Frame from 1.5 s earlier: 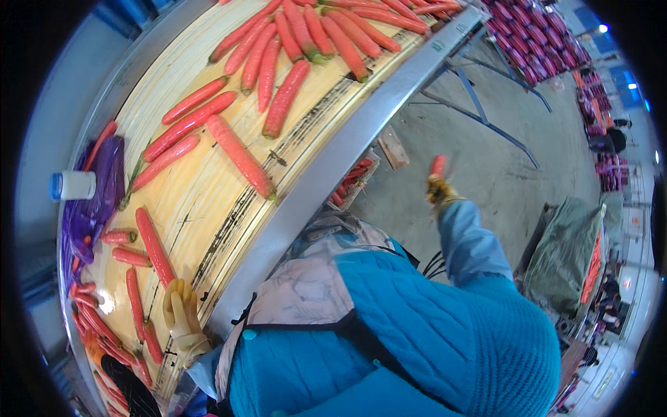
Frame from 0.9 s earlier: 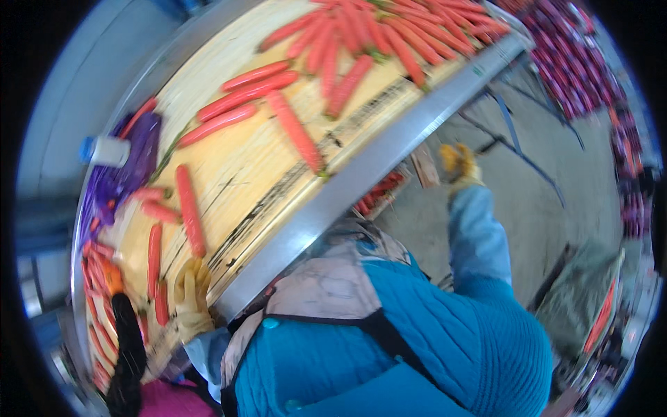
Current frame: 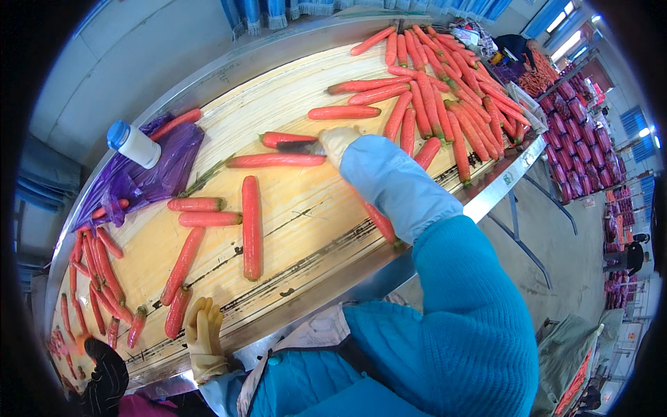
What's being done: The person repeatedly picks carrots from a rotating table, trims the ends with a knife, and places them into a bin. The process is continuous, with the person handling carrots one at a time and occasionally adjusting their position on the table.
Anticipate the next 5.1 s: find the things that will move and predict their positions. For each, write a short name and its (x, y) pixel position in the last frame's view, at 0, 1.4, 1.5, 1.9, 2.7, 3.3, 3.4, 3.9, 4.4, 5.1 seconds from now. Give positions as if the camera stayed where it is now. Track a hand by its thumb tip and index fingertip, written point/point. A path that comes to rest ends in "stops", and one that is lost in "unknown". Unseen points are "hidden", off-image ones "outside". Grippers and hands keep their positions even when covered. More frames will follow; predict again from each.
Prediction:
knife: (302, 147) (220, 299) (225, 320) (209, 298) (181, 253) (138, 232) (134, 268) (118, 310) (212, 303) (103, 382)
long carrot: (292, 140) outside outside hidden hidden hidden hidden hidden hidden hidden
smooth carrot: (276, 161) (276, 161) (276, 161) (276, 161) (163, 281) (118, 307) (118, 307) (117, 318) (155, 404) outside
thick carrot: (427, 153) (427, 153) (427, 153) (427, 153) (427, 153) (427, 153) (427, 153) (427, 153) (427, 153) (116, 400)
left hand: (198, 311)/(202, 300) outside outside outside (158, 380)/(162, 358) (144, 392)/(147, 377) (142, 394)/(147, 380) (125, 398)/(133, 378) (118, 383)/(127, 370) (92, 411)/(93, 393)
right hand: (327, 148)/(330, 144) (230, 325)/(224, 313) (227, 341)/(224, 327) (191, 302)/(195, 291) (188, 274)/(191, 268) (152, 264)/(151, 254) (136, 280)/(137, 270) (126, 331)/(130, 331) (209, 314)/(205, 299) (104, 395)/(110, 386)

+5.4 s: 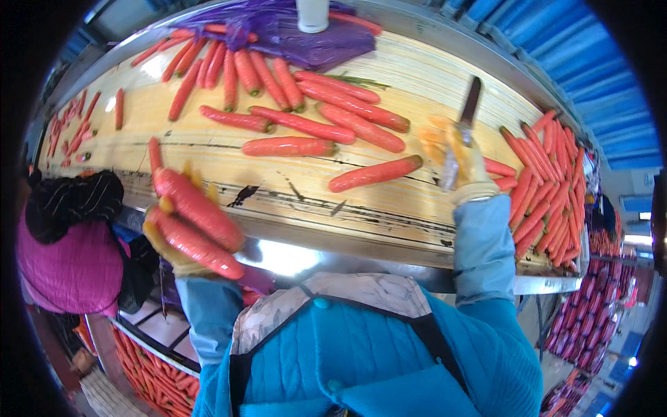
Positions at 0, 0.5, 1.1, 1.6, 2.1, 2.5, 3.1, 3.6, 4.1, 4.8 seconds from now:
knife: (465, 120) (360, 132) (430, 129) (232, 165) (248, 134) (245, 83) (232, 119) (388, 107) (249, 174) (492, 155)
smooth carrot: (195, 245) (213, 298) hidden hidden hidden hidden hidden hidden hidden hidden
thick carrot: (198, 208) (209, 286) hidden hidden hidden hidden hidden hidden hidden hidden
large carrot: (361, 127) (350, 117) (401, 127) (142, 178) (119, 344) hidden hidden hidden hidden hidden
carrot: (290, 148) (290, 148) (311, 157) (184, 165) (114, 358) hidden hidden hidden hidden hidden
stout carrot: hidden hidden (232, 86) (232, 86) (232, 86) (243, 94) (186, 157) (186, 147) (167, 143) (190, 132)
long carrot: hidden hidden hidden hidden hidden hidden hidden (500, 168) (500, 168) (466, 161)
left hand: (144, 227)/(169, 182) (156, 289)/(159, 276) (316, 171)/(319, 142) (146, 179)/(195, 139) (105, 362)/(94, 342) (88, 312)/(80, 295) (170, 130)/(205, 125) (176, 121)/(202, 123) (155, 121)/(169, 119) (177, 100)/(204, 96)
right hand: (444, 121)/(430, 119) (381, 137)/(385, 122) (405, 155)/(409, 142) (225, 187)/(225, 154) (238, 161)/(240, 155) (251, 98)/(269, 74) (233, 120)/(241, 120) (397, 126)/(398, 122) (282, 159)/(279, 148) (478, 168)/(496, 177)

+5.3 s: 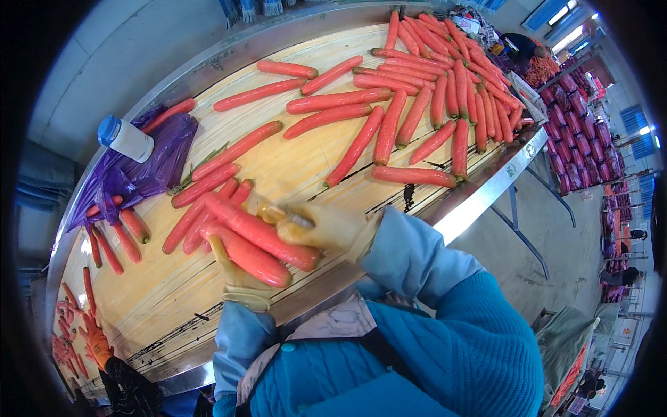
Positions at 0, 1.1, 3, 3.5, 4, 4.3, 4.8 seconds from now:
knife: (287, 216) (277, 171) (260, 290) (254, 255) (208, 243) (199, 253) (201, 249)
stout carrot: (246, 255) (226, 273) hidden hidden hidden hidden hidden
long carrot: (261, 231) (229, 254) hidden hidden hidden hidden hidden
bunch of carrots: hidden hidden (127, 279) (125, 243) (199, 209) (299, 170) (299, 170)
green-topped carrot: hidden hidden (119, 309) (119, 309) (119, 309) (119, 309) (127, 285)
left hand: (205, 235)/(240, 205) (198, 266)/(222, 228) (147, 391)/(138, 376) (149, 249)/(139, 241) (224, 230)/(211, 213) (200, 240)/(200, 227) (115, 285)/(108, 282)
right hand: (295, 224)/(290, 198) (281, 196)/(267, 178) (273, 308)/(265, 293) (271, 278)/(263, 263) (231, 272)/(225, 254) (222, 279)/(216, 267) (226, 267)/(224, 254)

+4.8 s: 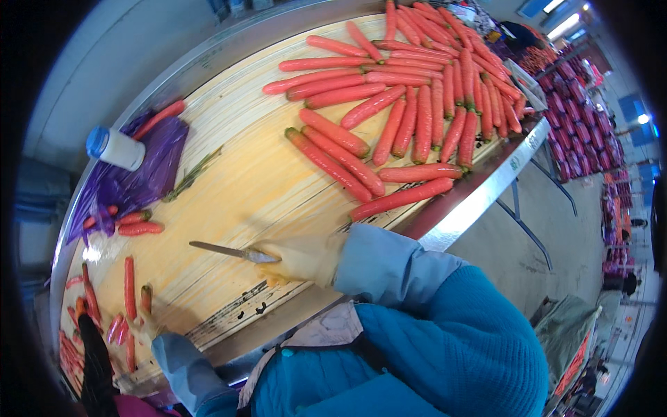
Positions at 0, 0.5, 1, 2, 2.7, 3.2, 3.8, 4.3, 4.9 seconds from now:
knife: (231, 251) (317, 115) (307, 145) (421, 104) (262, 237) (333, 127) (197, 248) (331, 209) (279, 242)
bunch of carrots: (336, 156) (327, 151) (309, 177) hidden hidden hidden hidden hidden hidden
green-topped carrot: (146, 302) (172, 248) (186, 247) (228, 244) (267, 397) hidden hidden hidden hidden
long carrot: hidden hidden hidden (388, 153) (226, 395) (179, 374) stops
slightly curved carrot: hidden hidden hidden hidden (116, 297) (116, 297) (116, 297) (116, 281) (149, 252)
carrot: hidden hidden hidden hidden (127, 311) (127, 311) (127, 311) (124, 280) (174, 266)
left hand: (137, 305)/(129, 304) (172, 262)/(161, 253) (250, 222)/(265, 204) (210, 247)/(227, 225) (247, 412)/(250, 396) (271, 392)/(276, 388) outside (137, 288)/(119, 284) (187, 272)/(177, 277)
right hand: (261, 264)/(255, 252) (340, 130)/(341, 126) (302, 170)/(297, 145) (407, 133)/(384, 137) (286, 277)/(269, 256) (318, 155)/(315, 135) (210, 239)/(207, 231) (333, 227)/(321, 207) (308, 244)/(290, 232)

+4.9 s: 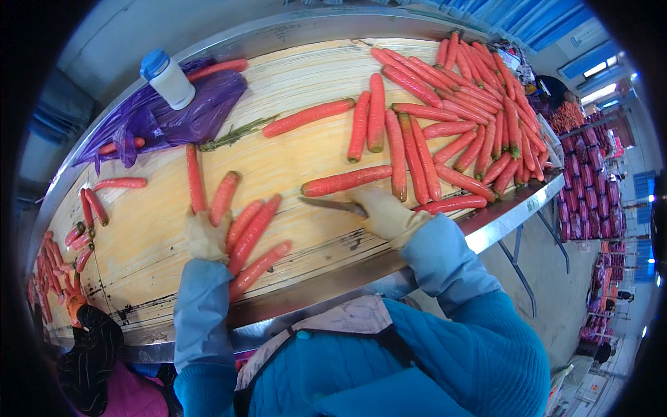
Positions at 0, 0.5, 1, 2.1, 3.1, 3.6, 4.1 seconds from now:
knife: (336, 205) (311, 266) (233, 300) (429, 110) (407, 139) (385, 168) (353, 168)
slightly curved carrot: (195, 179) (174, 266) (215, 402) hidden hidden hidden hidden
carrot: (223, 198) (331, 116) (331, 116) hidden hidden hidden hidden
long pale carrot: hidden hidden hidden hidden (395, 121) (363, 160) (265, 206)
left hand: (228, 212)/(211, 216) (163, 272)/(197, 245) (186, 406)/(188, 379) (161, 390)/(146, 376) (249, 296)/(244, 291) (313, 292)/(305, 259) (270, 271)/(287, 279)
right hand: (362, 213)/(348, 199) (321, 269)/(298, 250) (239, 279)/(231, 274) (447, 119)/(445, 124) (423, 164)/(423, 158) (378, 185)/(347, 166) (339, 172)/(310, 158)

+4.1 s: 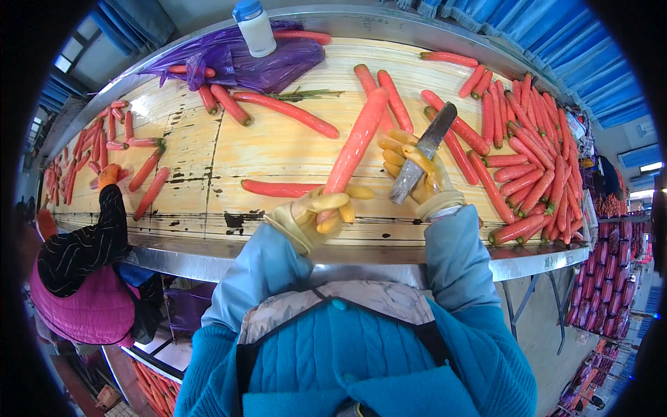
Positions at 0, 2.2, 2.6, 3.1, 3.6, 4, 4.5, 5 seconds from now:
knife: (425, 151) (271, 186) (330, 146) (296, 156) (353, 209) (376, 211) (335, 201) (228, 221)
pair of carrots: hidden (157, 192) (153, 190) (223, 168) (340, 155) stops
green-topped carrot: hidden (154, 144) (154, 144) (154, 144) (172, 129) (211, 112) (293, 49) (293, 49)
left hand: (341, 197)/(348, 211) (107, 334)/(103, 326) (144, 212)/(144, 192) (186, 164)/(174, 142) (175, 114)/(170, 110) (226, 124)/(220, 111) (272, 155)/(285, 132) (229, 156)/(241, 136)
right hand: (417, 148)/(395, 135) (269, 208)/(270, 192) (316, 170)/(322, 159) (280, 180)/(290, 165) (352, 239)/(365, 194) (377, 249)/(400, 218) (338, 238)/(362, 206) (277, 248)/(277, 217)

